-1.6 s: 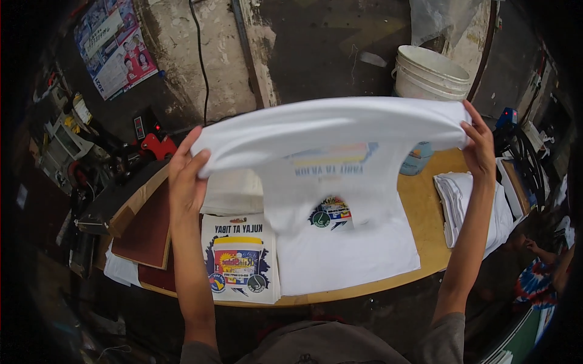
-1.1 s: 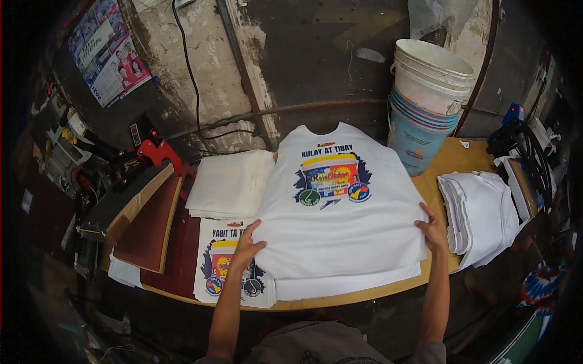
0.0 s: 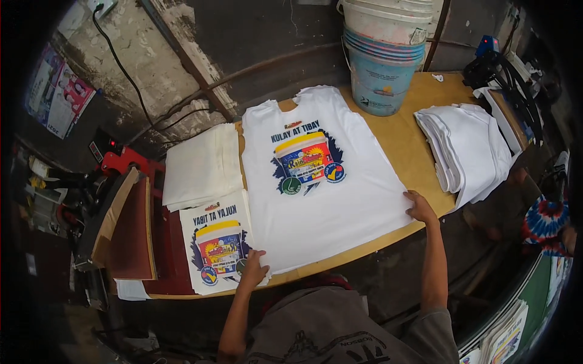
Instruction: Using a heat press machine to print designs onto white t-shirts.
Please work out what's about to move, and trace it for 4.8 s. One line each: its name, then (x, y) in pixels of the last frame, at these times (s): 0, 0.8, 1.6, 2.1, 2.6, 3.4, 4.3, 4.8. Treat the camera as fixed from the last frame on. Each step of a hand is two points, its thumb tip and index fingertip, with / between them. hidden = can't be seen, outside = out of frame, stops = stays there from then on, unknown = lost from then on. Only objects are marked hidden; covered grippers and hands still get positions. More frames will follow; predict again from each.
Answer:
white shirt with colorful print: (314, 180) (301, 173) stops
plain white shirt: (132, 289) (132, 289) (132, 289) (132, 289) (131, 273) (124, 265) (119, 272) (122, 268)
left hand: (267, 267)/(263, 254) (251, 325)/(247, 316) (218, 342)/(215, 336) (159, 302)/(158, 298) (130, 270)/(127, 265) (128, 266)/(129, 263) (124, 265)/(125, 267) (120, 273)/(120, 271)
right hand: (408, 213)/(404, 194) (289, 283)/(289, 262) (311, 265)/(310, 252) (288, 277)/(289, 273) (142, 281)/(142, 278) (141, 238)/(142, 230) (124, 266)/(126, 265) (132, 248)/(132, 249)

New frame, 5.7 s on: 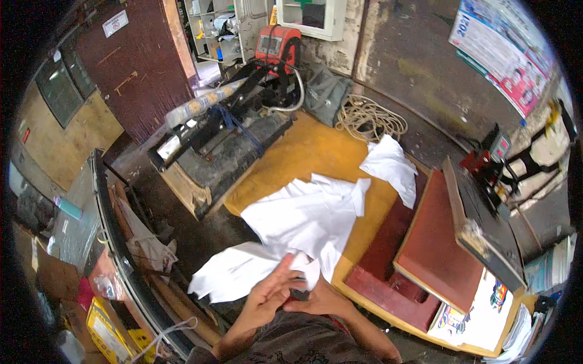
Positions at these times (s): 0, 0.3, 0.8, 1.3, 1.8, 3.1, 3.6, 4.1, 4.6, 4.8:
plain white shirt: (260, 268) (347, 315) (411, 346) (423, 351) outside (422, 349) (429, 297) (435, 348) (435, 297) (429, 302)
left hand: (287, 291)/(291, 261) (313, 309)/(314, 302) (379, 331)/(378, 328) (386, 323)/(389, 319) (381, 351)/(379, 354) (334, 311)/(347, 306) (382, 247)/(381, 244) (367, 303)/(374, 291) (373, 266)/(382, 254) (375, 264)/(381, 256)
right hand: (289, 301)/(298, 258) (354, 315)/(355, 308) (452, 328)/(457, 321) (453, 348)/(456, 343) (382, 362)/(381, 352) outside (472, 308)/(472, 302) (481, 343)/(482, 339) (468, 315)/(469, 312) (466, 316)/(467, 312)

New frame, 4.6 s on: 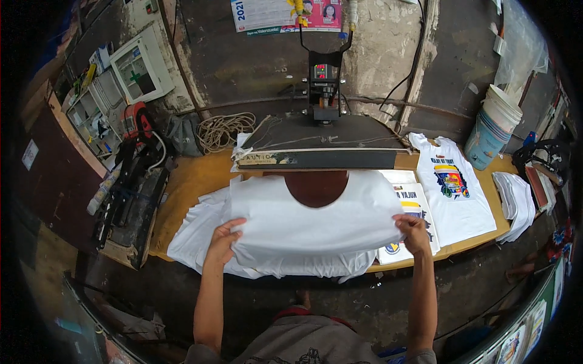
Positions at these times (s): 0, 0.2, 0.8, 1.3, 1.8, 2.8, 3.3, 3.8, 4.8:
plain white shirt: (316, 227) (316, 235) (322, 286) (327, 261) (322, 211) (313, 201) (318, 206) (315, 210) (321, 210)
left hand: (241, 233)/(242, 220) (244, 231)/(245, 223) (227, 268)/(221, 244) (234, 270)/(221, 230) (243, 195)/(241, 188) (234, 216)/(239, 211) (239, 224)/(232, 210) (255, 200)/(259, 200) (242, 202)/(243, 184)
right hand: (396, 223)/(394, 220) (394, 225)/(393, 221) (415, 264)/(417, 237) (416, 258)/(425, 219) (406, 161)/(404, 159) (394, 221)/(400, 202) (401, 221)/(406, 207) (396, 209)/(393, 207) (389, 195)/(387, 181)

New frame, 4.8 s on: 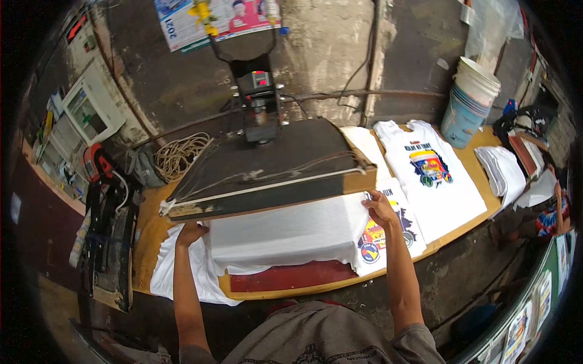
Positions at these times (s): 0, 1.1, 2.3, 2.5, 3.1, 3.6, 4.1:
plain white shirt: (284, 235) (279, 266) stops
printed transfer paper sheet: (392, 227) (411, 241) (279, 257) (277, 231) (277, 219) (273, 223) hidden
left hand: (207, 231)/(206, 211) (342, 290)/(341, 279) (239, 263)/(232, 245) (237, 233)/(232, 215) (252, 233)/(246, 211) (266, 260)/(260, 236) unknown
right hand: (362, 204)/(358, 188) (422, 248)/(416, 241) (341, 266)/(346, 251) (337, 231)/(338, 216) (320, 216)/(324, 196) (311, 217)/(318, 196) unknown

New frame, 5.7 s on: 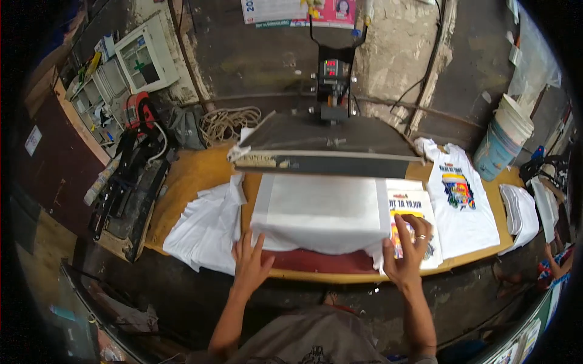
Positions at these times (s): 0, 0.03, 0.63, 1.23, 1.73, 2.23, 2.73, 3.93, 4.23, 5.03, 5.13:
black heat press lid with lever handle: (332, 141) (332, 141) (329, 153) (329, 178) (324, 179) (326, 172) (322, 168) (312, 175) (311, 174) stops
left hand: (272, 258)/(264, 234) (267, 261)/(258, 239) (238, 326)/(227, 317) (282, 195)/(284, 179) (346, 178)/(348, 164) (344, 181)/(348, 173) (336, 179)/(337, 172) (324, 179)/(324, 174) stops
right hand: (387, 239)/(396, 214) (394, 233)/(402, 207) outside (328, 182)/(343, 171) (325, 191)/(332, 189) (322, 188)/(330, 186) (315, 185)/(319, 183) (300, 199)/(299, 187) (296, 199)/(296, 189) (299, 197)/(299, 186) (300, 196)/(302, 183)

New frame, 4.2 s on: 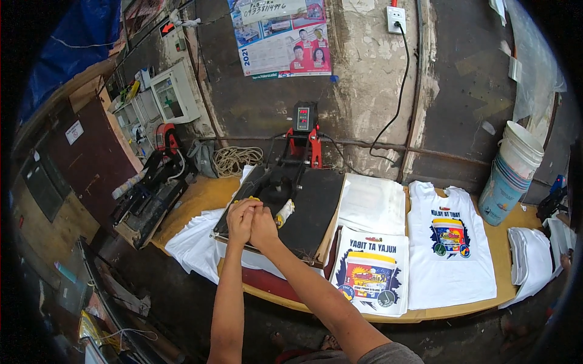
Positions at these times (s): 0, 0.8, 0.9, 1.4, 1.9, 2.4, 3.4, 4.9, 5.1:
black heat press lid with lever handle: (282, 209) (278, 208) (274, 207) (266, 210) (258, 211) (256, 213) (258, 210) stops
left hand: (252, 209)/(258, 206) (254, 208)/(259, 204) (255, 209)/(261, 205) (264, 210)/(269, 203) (267, 211)/(272, 204) (268, 211)/(272, 203) (265, 214)/(268, 204) stops
right hand: (247, 224)/(249, 216) (250, 222)/(252, 214) (249, 221)/(253, 212) (259, 221)/(264, 216) (260, 218)/(266, 215) (265, 216)/(271, 215) stops

